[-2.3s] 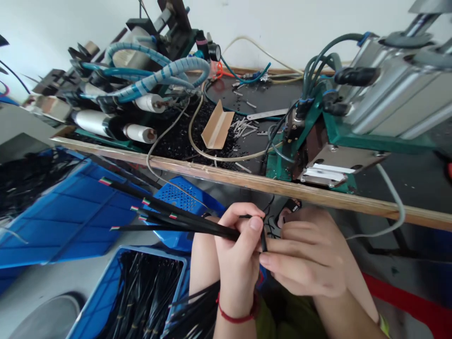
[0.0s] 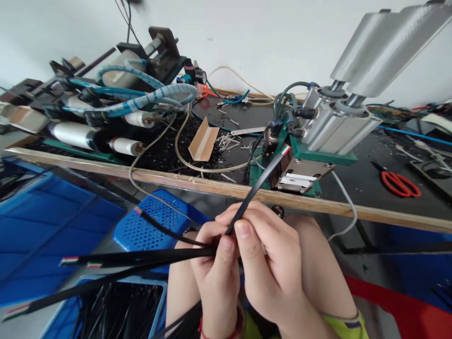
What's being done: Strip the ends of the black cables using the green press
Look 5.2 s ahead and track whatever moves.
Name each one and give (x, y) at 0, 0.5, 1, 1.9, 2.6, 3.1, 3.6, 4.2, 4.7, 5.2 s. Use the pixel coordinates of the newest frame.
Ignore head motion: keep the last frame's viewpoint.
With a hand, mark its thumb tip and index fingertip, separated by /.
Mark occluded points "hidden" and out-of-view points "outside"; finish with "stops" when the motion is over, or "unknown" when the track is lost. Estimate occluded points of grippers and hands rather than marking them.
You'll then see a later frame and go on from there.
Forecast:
bundle of black cables: (159, 257) (172, 246) (181, 246) (183, 233) (182, 242) (189, 229) (194, 225) (193, 226) (189, 227) (193, 228)
flat black cable: (251, 195) (208, 192) (216, 191) (201, 179) (200, 169) (192, 165) (202, 164) (205, 160) (209, 164) (208, 161)
flat black cable: hidden (242, 223) (250, 215) (262, 203) (257, 222) (282, 230) (288, 232) (287, 235) (290, 231) (287, 219)
left hand: (237, 231)/(230, 233) (227, 224)/(224, 223) (239, 221)/(232, 229) (241, 216)/(232, 222) (234, 214)/(240, 224) (226, 204)/(230, 220) (230, 203)/(236, 219) stops
right hand: (241, 222)/(218, 231) (244, 218)/(251, 192) (255, 208)/(243, 198) (252, 220)/(249, 211) (267, 206)/(261, 208) (287, 208)/(283, 204) (288, 215)/(290, 209) (289, 219)/(288, 213) (292, 214)/(295, 205) (294, 201)/(292, 194)

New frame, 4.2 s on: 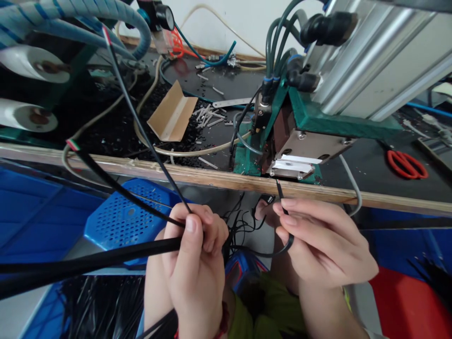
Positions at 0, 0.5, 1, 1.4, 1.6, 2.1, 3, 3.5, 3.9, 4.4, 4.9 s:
bundle of black cables: (120, 256) (114, 257) (123, 258) (125, 255) (123, 254) (124, 250) (135, 244) (136, 244) (144, 240) (144, 239) (141, 237)
flat black cable: (147, 138) (158, 147) (155, 141) (150, 139) (151, 140) (144, 144) (145, 140) (149, 141) (150, 138) (151, 138) (162, 140)
flat black cable: (279, 251) (283, 243) (279, 225) (276, 223) (275, 219) (279, 220) (280, 224) (277, 215) stops
right hand: (282, 220)/(281, 218) (285, 212)/(292, 205) (288, 196)/(287, 188) (290, 192)/(285, 187) (290, 188)/(286, 187) (291, 190)/(291, 185) (289, 193)/(287, 186) (289, 185)/(287, 181) (286, 185)/(289, 178) stops

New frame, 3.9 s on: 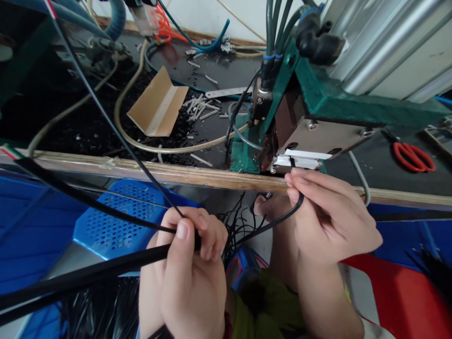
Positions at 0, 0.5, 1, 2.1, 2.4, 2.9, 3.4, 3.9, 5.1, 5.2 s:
bundle of black cables: (113, 266) (114, 264) (109, 262) (83, 294) (73, 299) hidden hidden outside hidden hidden
flat black cable: (117, 132) (121, 132) (136, 134) (146, 180) (117, 195) (71, 196) (124, 193) (192, 249) (356, 270) (349, 267)
flat black cable: (281, 219) (281, 217) (279, 218) (219, 276) (209, 274) (224, 237) (251, 229) hidden hidden hidden
left hand: (187, 212)/(205, 236) (189, 210)/(205, 232) (193, 210)/(209, 232) (199, 232)/(211, 227) (196, 232)/(201, 231) (144, 263)/(182, 255) (131, 268)/(181, 306) (188, 261)/(204, 291) (121, 240)/(194, 270) (128, 237)/(197, 269)
right hand: (290, 184)/(295, 177) (290, 184)/(297, 177) (289, 185)/(294, 176) (231, 271)/(201, 291) (225, 274)/(198, 299) (230, 221)/(213, 217) (256, 217)/(246, 195) (195, 216)/(158, 215) (307, 218)/(319, 203) (298, 203)/(316, 205)

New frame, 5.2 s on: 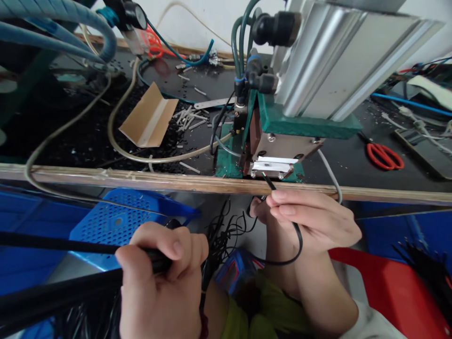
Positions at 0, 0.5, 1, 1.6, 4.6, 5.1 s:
bundle of black cables: (85, 284) (95, 277) (103, 268) (109, 263) (51, 317) (82, 290)
flat black cable: (297, 254) (295, 243) (289, 232) (284, 231) (197, 261) (287, 240)
left hand: (116, 238)/(177, 265) (140, 226)/(185, 254) (146, 220)/(187, 249) (150, 218)/(189, 249) (191, 243)/(193, 229) (159, 236)/(178, 245)
right hand: (271, 204)/(279, 206) (282, 198)/(284, 201) (286, 192)/(279, 184) (283, 191)/(283, 183) unknown

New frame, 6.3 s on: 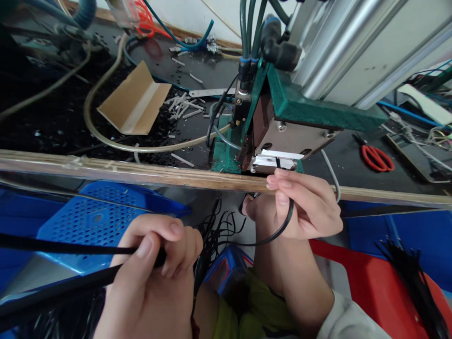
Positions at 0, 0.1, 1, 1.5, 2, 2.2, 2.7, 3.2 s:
bundle of black cables: (78, 284) (74, 284) hidden outside hidden hidden hidden (99, 276)
flat black cable: (280, 231) (280, 231) (234, 319) outside (248, 310) (284, 266) (289, 227) (289, 223)
left hand: (150, 223)/(173, 244) (150, 222)/(174, 244) (156, 237)/(186, 242) (176, 246)/(189, 239) (156, 243)/(173, 220) (135, 246)/(160, 233) (143, 233)/(162, 253) (164, 225)/(177, 246)

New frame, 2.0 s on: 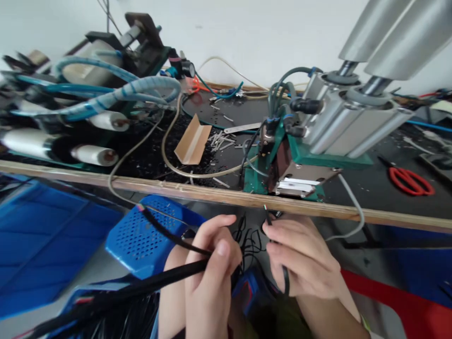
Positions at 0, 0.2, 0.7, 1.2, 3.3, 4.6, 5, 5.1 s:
bundle of black cables: (148, 284) (162, 266) (201, 245) (213, 241) (167, 266) (161, 276) (178, 258) (182, 257)
flat black cable: (286, 281) (310, 258) (312, 232) (312, 229) (255, 255) (279, 294) (321, 257) (325, 250)
left hand: (226, 233)/(232, 221) (215, 233)/(226, 228) (224, 225)/(230, 240) (234, 222)/(238, 237) (229, 235)/(239, 237) (241, 236)/(238, 252) (228, 222)/(234, 253) (231, 223)/(231, 257)

